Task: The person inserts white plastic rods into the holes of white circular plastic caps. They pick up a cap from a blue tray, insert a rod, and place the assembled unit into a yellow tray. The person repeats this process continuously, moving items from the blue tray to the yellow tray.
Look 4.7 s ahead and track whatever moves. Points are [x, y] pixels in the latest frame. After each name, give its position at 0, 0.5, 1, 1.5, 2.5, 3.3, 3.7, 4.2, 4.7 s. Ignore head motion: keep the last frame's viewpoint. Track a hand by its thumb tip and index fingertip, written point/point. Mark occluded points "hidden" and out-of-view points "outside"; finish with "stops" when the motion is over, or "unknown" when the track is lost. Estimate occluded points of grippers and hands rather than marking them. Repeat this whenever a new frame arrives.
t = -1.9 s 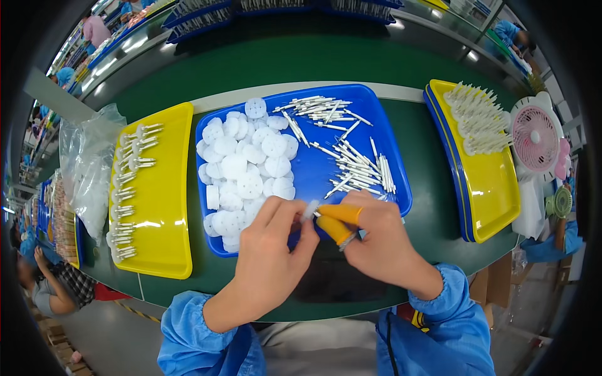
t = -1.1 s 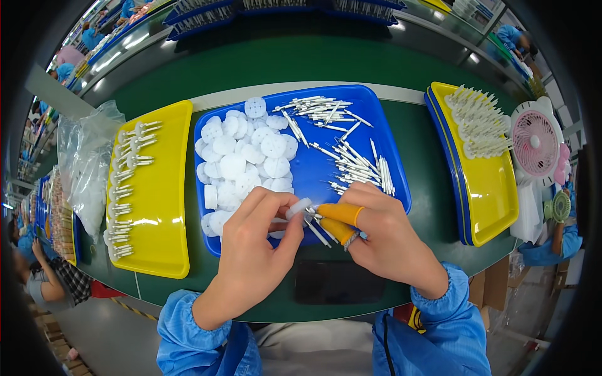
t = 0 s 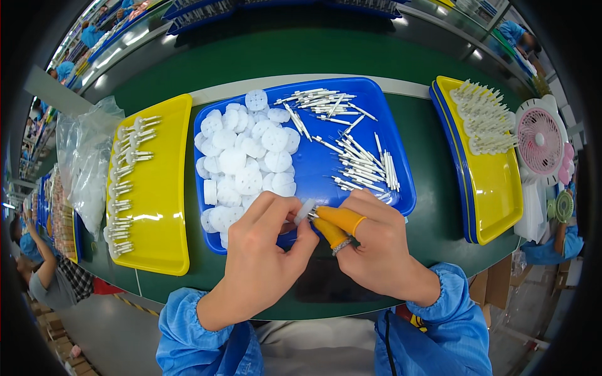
white round plastic cap: [305, 211] [298, 199] [304, 206] [302, 204] [293, 198] [133, 170] [130, 171] stops
thin white rod: [314, 213] [323, 218] [330, 230] hidden hidden hidden hidden hidden hidden
thin white rod: hidden [369, 204] [322, 206] [320, 204] [323, 207] hidden hidden hidden hidden
thin white rod: hidden hidden hidden hidden hidden hidden hidden [339, 192] [319, 212]
left hand: [306, 225]/[300, 211] [297, 209]/[293, 195] [300, 215]/[298, 205] [300, 216]/[295, 203] [294, 211]/[288, 198] [134, 173]/[130, 175] [132, 172]/[125, 179] [251, 192]/[249, 167] [306, 209]/[307, 189]
right hand: [337, 245]/[330, 228] [392, 210]/[380, 199] [354, 239]/[326, 205] [350, 239]/[335, 211] [350, 214]/[338, 197] [372, 197]/[368, 185] [362, 200]/[361, 184] [348, 208]/[340, 189] [348, 241]/[328, 211]

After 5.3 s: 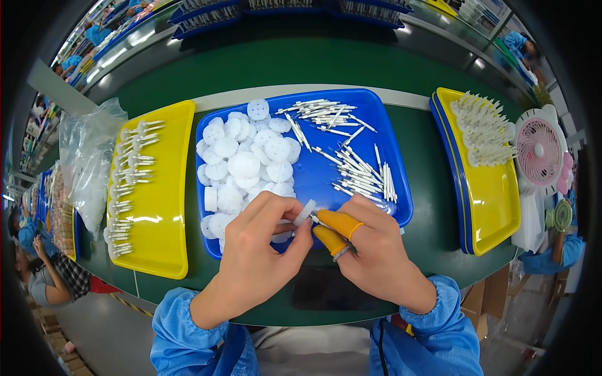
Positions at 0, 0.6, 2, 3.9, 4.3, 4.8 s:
white round plastic cap: [305, 212] [300, 209] [302, 216] [306, 219] [305, 225] [293, 208]
thin white rod: [314, 218] [320, 229] hidden hidden hidden hidden
thin white rod: hidden hidden [315, 217] hidden hidden [306, 243]
left hand: [302, 221]/[300, 211] [298, 220]/[297, 207] [299, 225]/[295, 214] [302, 228]/[300, 219] [306, 239]/[302, 224] [290, 219]/[287, 206]
right hand: [336, 250]/[328, 228] [354, 217]/[347, 200] [342, 243]/[323, 217] [339, 254]/[322, 227] [333, 257]/[322, 240] [363, 201]/[360, 188]

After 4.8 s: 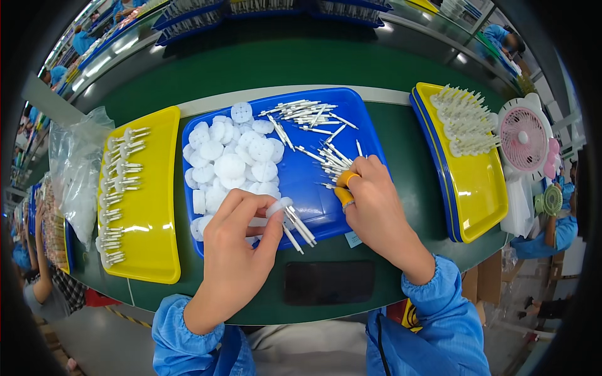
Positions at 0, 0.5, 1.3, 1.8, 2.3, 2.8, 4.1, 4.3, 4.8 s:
white round plastic cap: [278, 207] [283, 211] [281, 207] [284, 211] [289, 219] [146, 183] [120, 197] stops
white round plastic cap: hidden hidden hidden hidden hidden hidden hidden [280, 197] [285, 209]
thin white rod: [302, 224] [311, 233] hidden hidden hidden hidden hidden hidden hidden
thin white rod: [330, 186] [304, 211] [295, 204] [295, 208] [296, 222] [173, 176] hidden hidden hidden
thin white rod: hidden hidden hidden hidden hidden hidden [321, 196] [306, 212] [306, 213]
left hand: [277, 218]/[272, 205] [283, 220]/[281, 209] [281, 219]/[273, 211] [284, 223]/[277, 213] [289, 232]/[285, 219] [155, 189]/[147, 183] [237, 155]/[235, 147] [269, 202]/[269, 189] [284, 219]/[279, 208]
right hand: [347, 197]/[343, 185] [337, 247]/[311, 213] [329, 247]/[317, 227] [323, 246]/[311, 230] [320, 245]/[301, 226] [367, 190]/[364, 180] [337, 216]/[319, 190] [329, 239]/[308, 208] [334, 245]/[316, 217]

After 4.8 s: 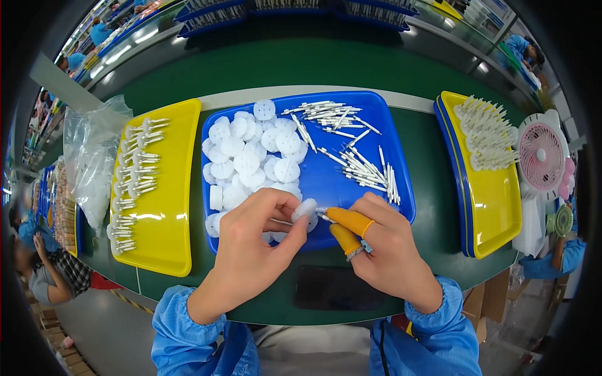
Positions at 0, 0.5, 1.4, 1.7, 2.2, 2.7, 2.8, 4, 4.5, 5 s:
white round plastic cap: [304, 211] [308, 222] [299, 207] [300, 211] [305, 213] [306, 220] [305, 220] [304, 213] [310, 222] [300, 211]
thin white rod: [325, 216] [317, 227] [322, 227] [324, 241] hidden hidden hidden hidden hidden hidden
thin white rod: hidden hidden [359, 188] [316, 217] [317, 216] [313, 223] [312, 223] hidden hidden [312, 244]
thin white rod: hidden hidden hidden hidden hidden hidden hidden [315, 215] [318, 224] [322, 233]
left hand: [302, 221]/[298, 210] [308, 234]/[305, 218] [297, 217]/[297, 204] [299, 220]/[299, 207] [301, 223]/[296, 213] [305, 234]/[303, 221] [305, 234]/[302, 221] [303, 224]/[297, 214] [309, 234]/[307, 221] [300, 220]/[297, 209]
right hand: [350, 250]/[335, 221] [338, 253]/[327, 230] [375, 202]/[371, 189] [345, 246]/[324, 223] [342, 246]/[327, 221] [334, 247]/[322, 228] [332, 248]/[325, 232] [341, 247]/[328, 227] [336, 249]/[332, 239] [379, 197]/[373, 182]

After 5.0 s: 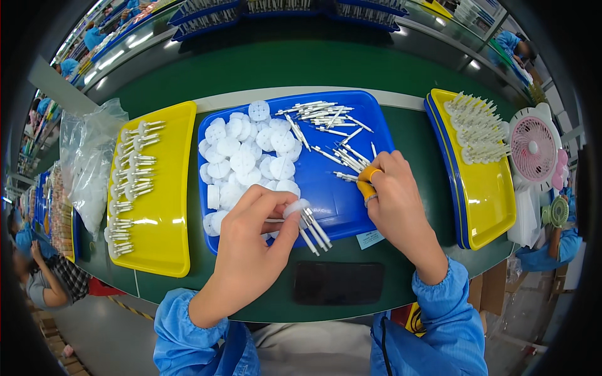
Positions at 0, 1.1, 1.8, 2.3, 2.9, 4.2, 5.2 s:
white round plastic cap: [296, 208] [296, 203] [296, 203] [300, 207] [302, 214] [127, 212] [132, 207]
thin white rod: [350, 178] [318, 211] [316, 209] [311, 206] [312, 216] hidden hidden
thin white rod: hidden hidden hidden hidden hidden [354, 178] [326, 212]
left hand: [296, 217]/[294, 206] [294, 214]/[286, 206] [295, 214]/[290, 204] [301, 218]/[293, 208] [303, 229]/[299, 214] [142, 208]/[133, 204] [301, 207]/[308, 198]
right hand: [373, 193]/[366, 179] [352, 242]/[329, 210] [349, 240]/[331, 215] [338, 239]/[321, 216] [337, 239]/[324, 224] [369, 194]/[360, 175] [351, 242]/[332, 208]

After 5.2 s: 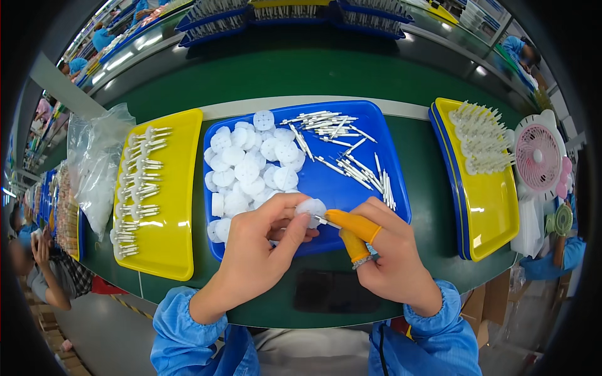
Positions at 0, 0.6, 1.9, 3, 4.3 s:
thin white rod: [327, 222] [324, 220] [325, 237] [328, 246] [323, 237]
left hand: [303, 216]/[311, 208] [304, 225]/[298, 213] [305, 229]/[304, 212] [304, 230]/[306, 217] [301, 229]/[300, 218]
right hand: [351, 251]/[333, 218] [350, 254]/[342, 232] [391, 216]/[386, 196] [350, 255]/[332, 228] [356, 230]/[349, 213]

